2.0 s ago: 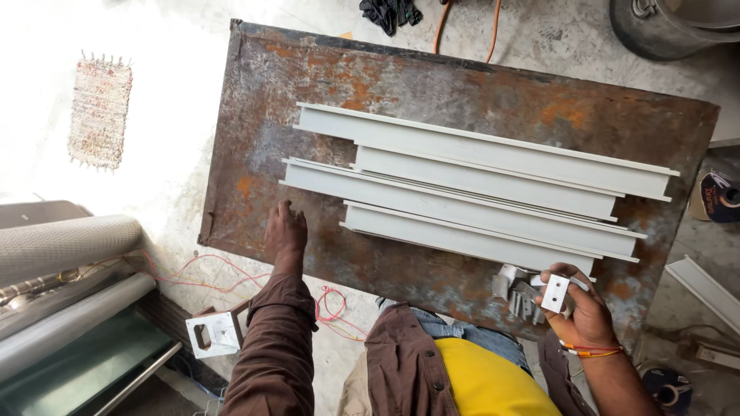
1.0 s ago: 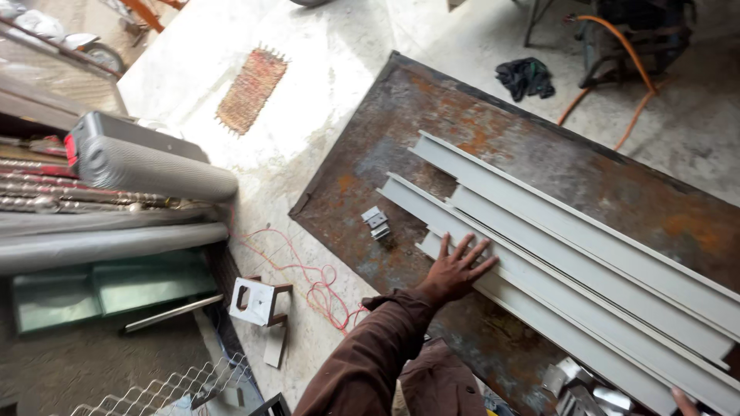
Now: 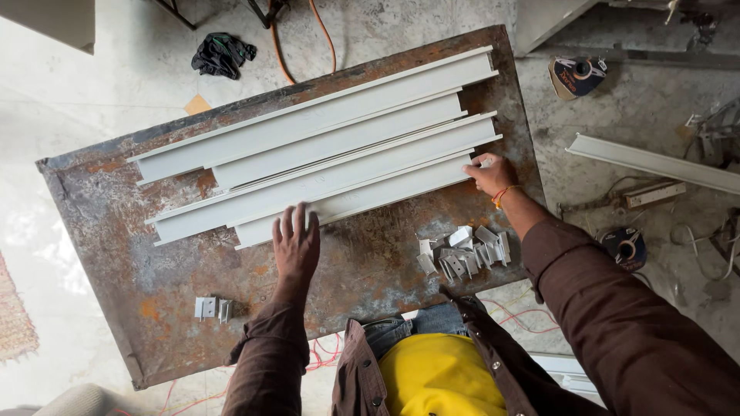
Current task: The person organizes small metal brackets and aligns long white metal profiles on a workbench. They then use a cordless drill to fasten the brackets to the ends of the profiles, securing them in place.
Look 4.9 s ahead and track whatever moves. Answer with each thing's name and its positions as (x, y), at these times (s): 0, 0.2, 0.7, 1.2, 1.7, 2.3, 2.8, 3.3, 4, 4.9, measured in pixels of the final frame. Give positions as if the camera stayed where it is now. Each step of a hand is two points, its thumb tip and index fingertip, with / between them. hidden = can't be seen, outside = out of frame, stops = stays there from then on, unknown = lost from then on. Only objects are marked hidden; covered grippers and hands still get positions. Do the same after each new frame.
short white metal profile: (356, 200) (359, 217) (378, 214) (437, 218) (360, 217) (383, 213) (373, 223) (370, 208) (363, 201) (364, 206)
short white metal profile: hidden hidden hidden (458, 231) (591, 201) (443, 250) (405, 229) (372, 250) (379, 228) (375, 233)
small metal angle bracket: hidden hidden (539, 203) (579, 212) (617, 221) (474, 262) (457, 244) (466, 233) (479, 217) (511, 216)
left hand: (314, 234)/(312, 213) (319, 243)/(316, 236) (369, 246)/(363, 197) (421, 268)/(404, 214) (339, 257)/(332, 224) (378, 205)/(379, 192) (386, 262)/(382, 226) (350, 268)/(354, 232) (361, 244)/(363, 214) (362, 245)/(380, 215)
right hand: (465, 166)/(474, 167) (472, 188)/(477, 189) (535, 188)/(537, 160) (470, 221)/(469, 214) (632, 196)/(618, 191) (474, 241)/(471, 238) (443, 243)/(444, 235) (482, 187)/(478, 185) (475, 223)/(475, 213) (503, 228)/(505, 199)

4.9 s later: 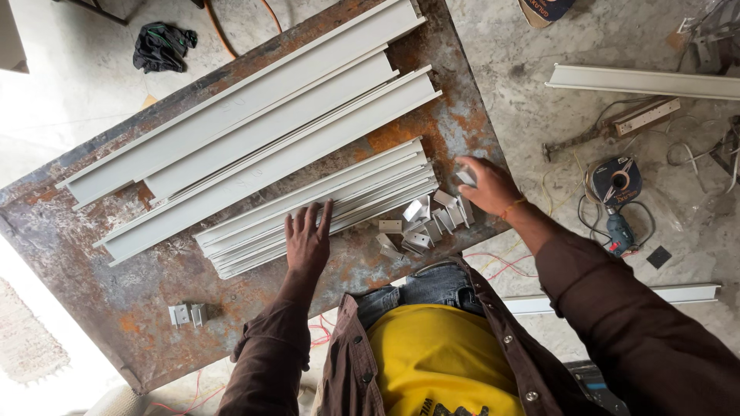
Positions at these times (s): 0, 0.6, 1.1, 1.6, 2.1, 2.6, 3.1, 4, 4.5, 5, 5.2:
small metal angle bracket: (465, 177) (449, 136) (438, 145) (426, 143) stops
small metal angle bracket: hidden (457, 168) (457, 168) (457, 168) (456, 167) (446, 160) (437, 170) stops
small stack of metal brackets: (187, 314) (187, 314) (187, 314) (187, 314) (187, 314) (187, 314) (187, 314) (196, 310) (312, 268) (332, 256) (329, 254)
small metal bracket with holes: hidden hidden hidden hidden hidden hidden hidden hidden hidden (378, 238) (403, 218)
left hand: (318, 231)/(329, 199) (364, 190)/(358, 172) (354, 183)/(357, 170) (353, 185)/(355, 170) (376, 210)/(373, 194) (377, 209)/(377, 192) (377, 209)/(377, 192) (214, 317)/(177, 304) (328, 277)/(313, 261) (342, 271)/(328, 251) (354, 267)/(341, 249)
right hand: (460, 190)/(458, 159) (466, 131)/(462, 129) (446, 153)/(444, 137) (425, 150)/(423, 141) (462, 179)/(463, 168) (460, 167)/(456, 154) (439, 175)/(438, 170) (484, 178)/(488, 163) (381, 250)/(382, 237) (389, 229)/(387, 227) (412, 211)/(409, 214)

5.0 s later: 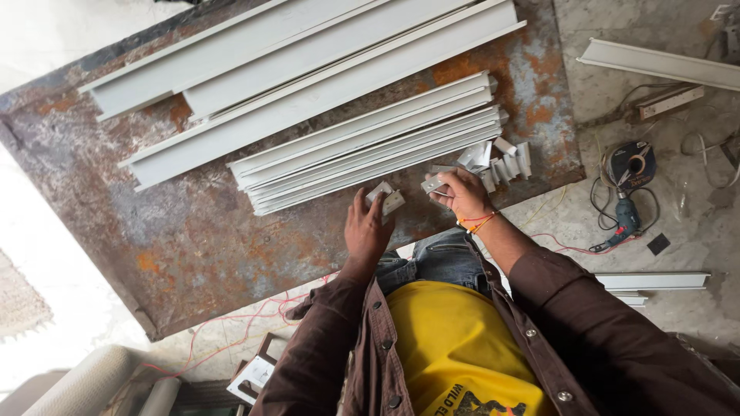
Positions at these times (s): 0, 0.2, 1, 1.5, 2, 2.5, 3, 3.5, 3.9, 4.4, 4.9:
small metal bracket with holes: (435, 184) (468, 161) (508, 113) (502, 115) (499, 118) (494, 122) (504, 115) (504, 115) (504, 115) hidden hidden
small metal bracket with holes: hidden hidden hidden hidden hidden hidden hidden hidden (408, 174) (502, 93) (490, 86)
left hand: (391, 218)/(381, 193) (412, 210)/(402, 188) (439, 151)/(440, 133) (439, 150)/(440, 134) (438, 153)/(440, 134) (437, 153)/(439, 136) (377, 187)/(367, 169) (377, 210)/(370, 211) (413, 189)/(403, 194) (445, 109)/(448, 93) (430, 109)/(433, 98)
right hand: (445, 176)/(440, 175) (475, 157)/(468, 161) (508, 118)/(513, 109) (503, 117)/(502, 110) (499, 121)/(502, 117) (506, 127)/(499, 126) (533, 115)/(525, 101) (475, 153)/(473, 133) (444, 180)/(436, 174) (506, 94)/(513, 96) (494, 91)/(501, 79)

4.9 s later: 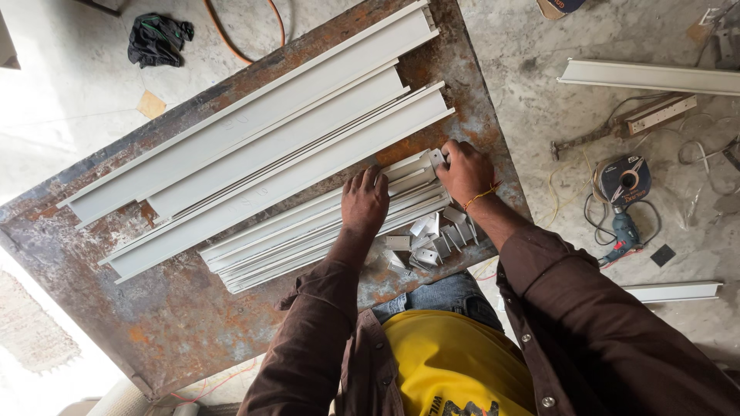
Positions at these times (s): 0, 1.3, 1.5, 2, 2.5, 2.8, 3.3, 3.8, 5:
left hand: (380, 185)/(382, 175) (384, 188)/(386, 175) (384, 186)/(385, 177) (388, 183)/(387, 174) (419, 339)/(423, 320) (435, 347)/(441, 329) (595, 313)/(596, 295) (683, 257)/(671, 246) outside
right hand: (440, 163)/(446, 153) (439, 168)/(435, 156) (443, 164)/(437, 156) (462, 171)/(454, 155) (540, 383)/(542, 371) outside (569, 413)/(576, 401) outside outside

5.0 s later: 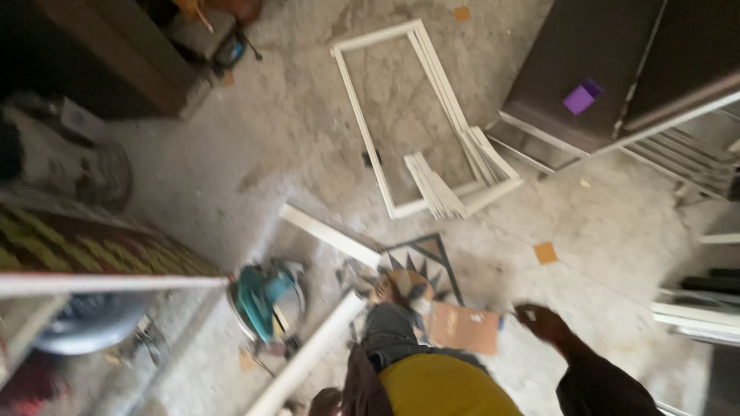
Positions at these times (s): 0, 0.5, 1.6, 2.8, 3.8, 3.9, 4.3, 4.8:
left hand: (350, 379)/(353, 377) (355, 50)/(370, 45) outside outside outside outside outside outside
right hand: (509, 312)/(510, 301) (389, 32)/(373, 49) outside outside outside outside outside outside

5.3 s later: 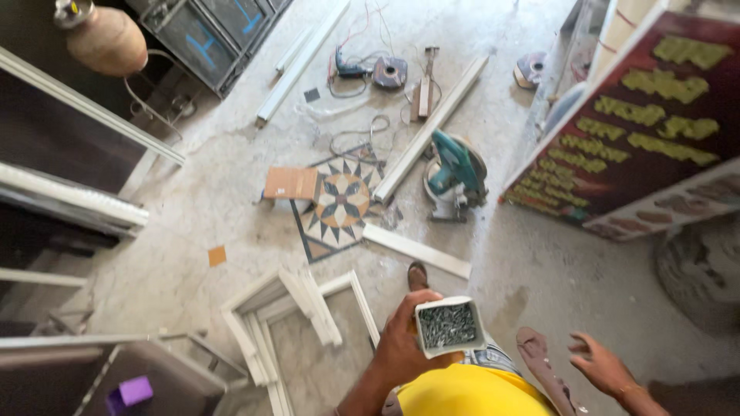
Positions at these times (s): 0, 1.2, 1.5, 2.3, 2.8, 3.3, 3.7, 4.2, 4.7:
small white box of screws: (449, 326) outside (293, 57) (278, 53) outside outside outside outside outside
dark teal electric drill: (350, 68) (350, 68) (350, 68) (331, 30) outside outside outside outside outside
left hand: (460, 354)/(437, 297) outside (291, 30)/(285, 30) (281, 29)/(276, 26) outside outside outside outside outside
right hand: (567, 352)/(564, 327) (365, 74)/(370, 81) (358, 55)/(360, 58) (333, 23)/(335, 25) outside outside outside outside outside

